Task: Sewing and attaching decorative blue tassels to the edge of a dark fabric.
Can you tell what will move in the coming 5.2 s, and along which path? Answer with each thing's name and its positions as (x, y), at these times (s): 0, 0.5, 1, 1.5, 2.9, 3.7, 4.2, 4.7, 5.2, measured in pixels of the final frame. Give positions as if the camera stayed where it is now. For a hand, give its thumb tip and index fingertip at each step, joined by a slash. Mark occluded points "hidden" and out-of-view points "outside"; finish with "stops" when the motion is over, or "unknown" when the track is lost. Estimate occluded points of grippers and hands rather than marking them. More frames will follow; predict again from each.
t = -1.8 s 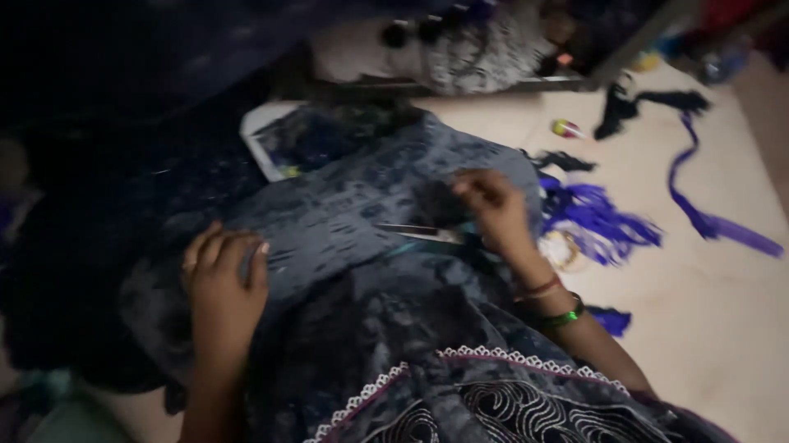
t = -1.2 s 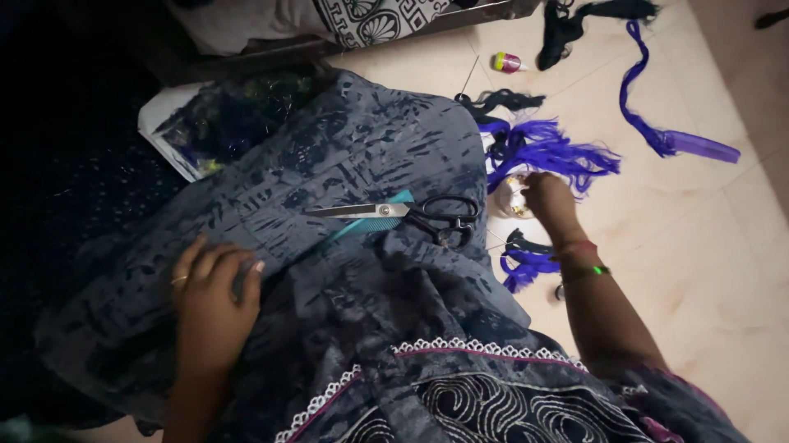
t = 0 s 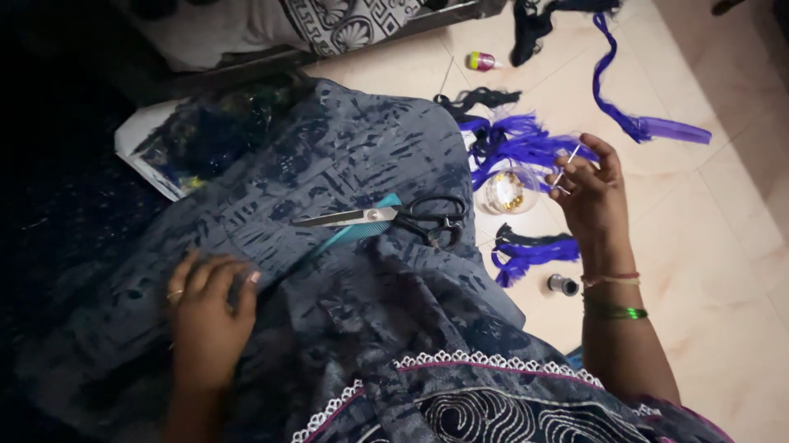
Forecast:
blue thread bundle: (538, 255) (538, 255) (538, 255) (538, 255) (543, 236) (523, 150) hidden hidden hidden
navy fabric with silver stripes: outside outside outside (87, 0) hidden hidden outside outside outside
thin metal needle tool: (565, 167) (681, 142) hidden hidden hidden hidden hidden hidden hidden
left hand: (250, 276)/(241, 268) (199, 210)/(205, 195) outside/(257, 48) (249, 18)/(247, 2) (207, 218)/(212, 210) (272, 191)/(290, 197) (407, 195)/(388, 206) (193, 71)/(198, 57) (242, 116)/(257, 115)
right hand: (571, 166)/(585, 138) (688, 152)/(685, 142) (547, 197)/(554, 180) (519, 176)/(519, 174) (489, 233)/(490, 220) (557, 138)/(551, 135) outside (371, 101)/(372, 91) (307, 110)/(288, 114)

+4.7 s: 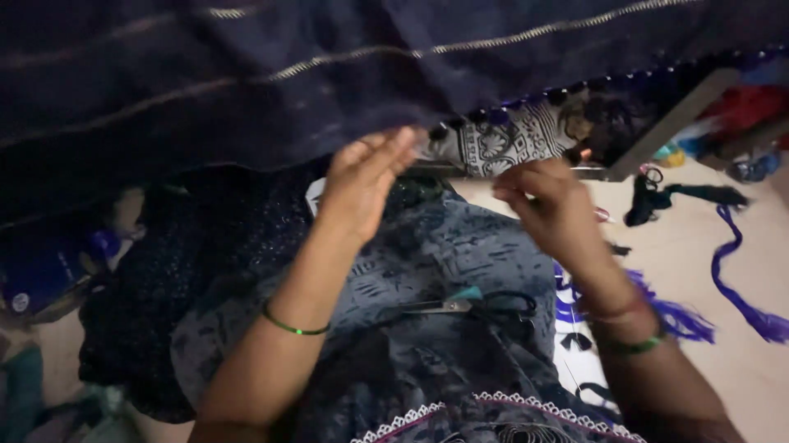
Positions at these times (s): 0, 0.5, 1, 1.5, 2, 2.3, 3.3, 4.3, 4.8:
blue thread bundle: (504, 227) (420, 215) (423, 220) (427, 224) (405, 233) (391, 238) (366, 193) (394, 196) (402, 197)
navy fabric with silver stripes: (370, 68) (368, 76) (367, 82) (364, 83) (333, 88) (329, 103) (351, 140) (320, 109) (326, 106)
left hand: (401, 144)/(403, 137) (430, 175)/(434, 178) (435, 185)/(446, 196) (429, 178)/(432, 188) (439, 146)/(449, 170) (430, 143)/(442, 179) (439, 128)/(440, 170) (436, 136)/(460, 146) (438, 135)/(459, 144)
right hand: (500, 192)/(504, 186) (459, 184)/(447, 183) (469, 181)/(461, 189) (456, 181)/(448, 184) (462, 196)/(438, 191) (452, 180)/(440, 178) (471, 126)/(484, 105) (560, 29)/(560, 29) unknown

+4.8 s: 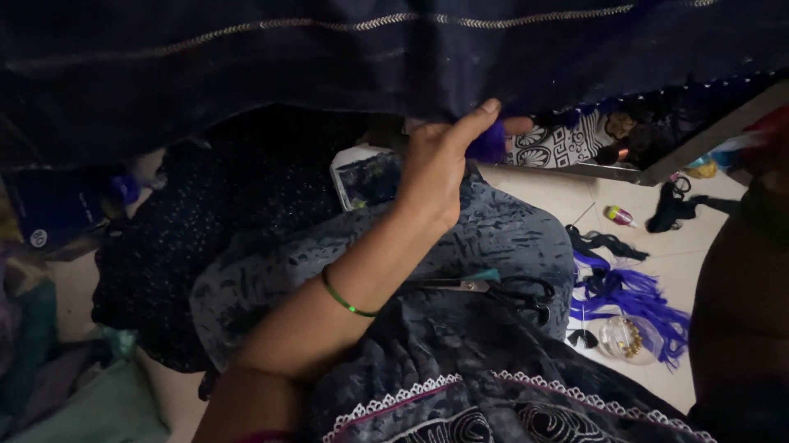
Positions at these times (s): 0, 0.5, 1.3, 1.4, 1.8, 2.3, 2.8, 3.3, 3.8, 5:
blue thread bundle: (491, 141) (565, 158) (482, 162) (479, 165) (480, 165) (472, 184) (465, 175) (475, 165) (471, 168) (468, 176)
navy fabric with silver stripes: (394, 54) (425, 43) (419, 36) (416, 35) (416, 62) stops
left hand: (491, 102)/(510, 114) (487, 142)/(497, 131) (475, 133)/(500, 138) (471, 134)/(496, 137) (474, 131)/(498, 137) (474, 136)/(496, 140) (465, 134)/(487, 138) (466, 133)/(489, 136) (463, 132)/(486, 134) (456, 130)/(478, 132)

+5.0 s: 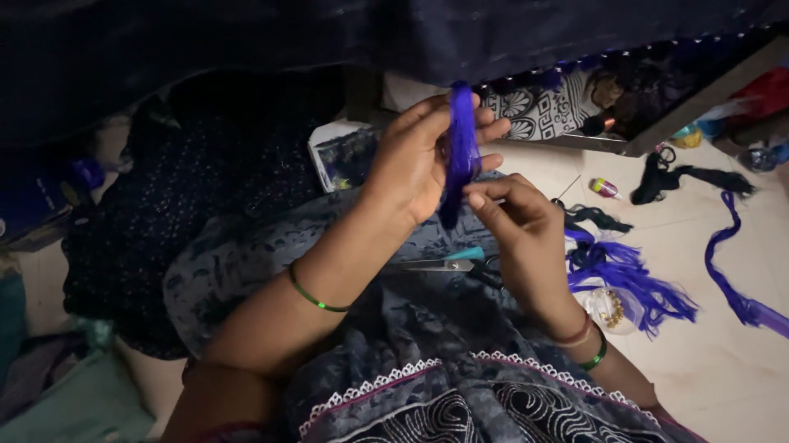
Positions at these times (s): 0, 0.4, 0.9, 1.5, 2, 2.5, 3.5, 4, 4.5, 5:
teal plastic comb: (465, 255) (465, 255) (465, 255) (465, 255) (465, 255) (465, 255) (465, 255) (465, 255) (465, 255) (461, 270)
black-handled scissors: (467, 265) (467, 265) (467, 265) (467, 265) (467, 265) (467, 265) (467, 265) (467, 265) (467, 265) (484, 272)
blue thread bundle: (461, 150) (462, 140) (461, 139) (458, 117) (469, 164) (468, 158) (474, 135) (470, 98) (480, 114) (445, 124)
navy fabric with silver stripes: (394, 32) (394, 32) (394, 32) (394, 32) outside (445, 24) (490, 66) (451, 63) (413, 60) (377, 58)
left hand: (448, 101)/(472, 102) (449, 100)/(472, 102) (448, 102)/(472, 103) (456, 106)/(473, 111) (464, 107)/(458, 99) (473, 70)/(482, 86) (474, 100)/(492, 91) (461, 97)/(472, 86) (464, 71)/(466, 70) (471, 73)/(474, 81)
right hand: (473, 203)/(471, 194) (476, 190)/(469, 185) (492, 209)/(493, 210) (511, 153)/(515, 129) (497, 99)/(480, 120) (475, 132)/(455, 154) (455, 192)/(455, 195) (496, 55)/(481, 76) (477, 138)/(496, 130) (462, 278)/(452, 259)

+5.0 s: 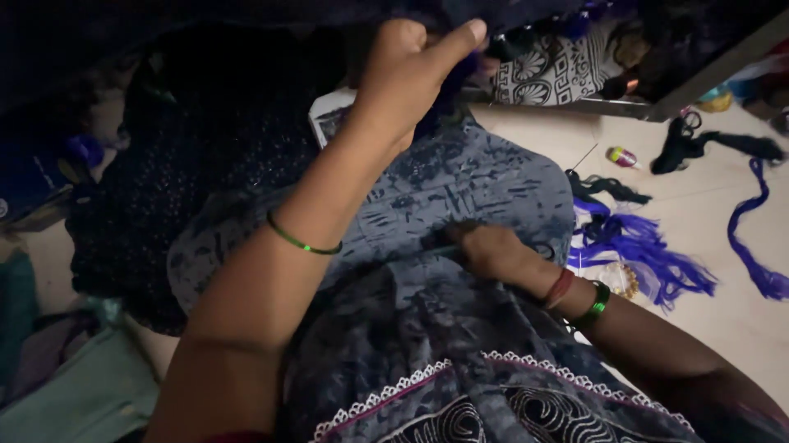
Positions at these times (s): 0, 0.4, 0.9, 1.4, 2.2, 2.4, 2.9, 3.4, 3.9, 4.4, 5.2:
teal plastic comb: (462, 252) (462, 256) (534, 222) (564, 204) (541, 84) (527, 146) (537, 73) (513, 107) (513, 123) (462, 232) (462, 232)
black-handled scissors: (487, 255) (496, 256) (502, 257) (532, 227) (517, 223) stops
blue thread bundle: (449, 92) (469, 101) (463, 103) (456, 92) (454, 121) (465, 105) (449, 125) (453, 101) (463, 109) (456, 58) (457, 84)
navy fabric with silver stripes: (370, 12) outside outside outside outside outside outside outside outside (425, 0) hidden
left hand: (480, 31)/(482, 41) (483, 37)/(487, 54) (476, 32)/(484, 55) (471, 29)/(480, 53) (478, 46)/(486, 75) (478, 46)/(483, 74) (478, 53)/(483, 81) (472, 53)/(470, 76) (475, 51)/(476, 72) (458, 54)/(475, 57) (482, 23)/(496, 3)
right hand: (463, 257)/(454, 237) (504, 286)/(501, 249) (538, 268)/(558, 238) (571, 248)/(571, 234) (667, 76)/(654, 63) (616, 123)/(607, 111) (632, 71)/(621, 34) (630, 75)/(597, 53) (614, 110)/(569, 91) (465, 186)/(467, 152) (475, 54)/(475, 71)

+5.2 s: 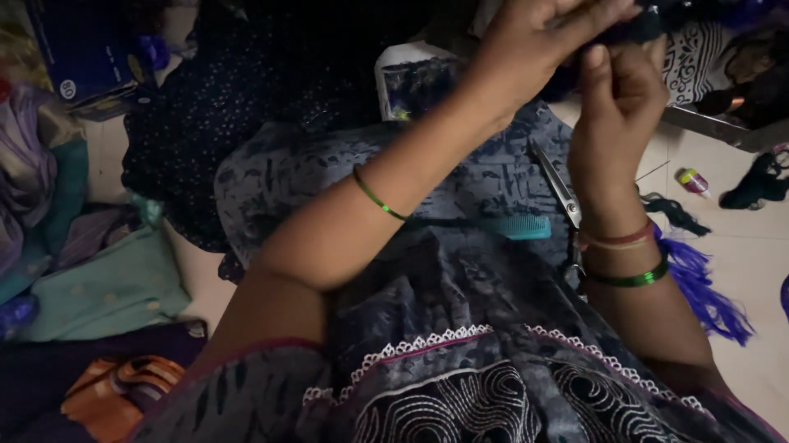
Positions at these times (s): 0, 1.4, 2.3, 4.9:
blue thread bundle: (565, 79) (561, 88) (567, 100) (538, 94)
left hand: (615, 18)/(633, 0) (620, 17)/(597, 39) (636, 35)/(640, 39) (576, 28)/(570, 31)
right hand: (599, 50)/(588, 70) (636, 24)/(600, 53) (637, 51)/(607, 52) unknown

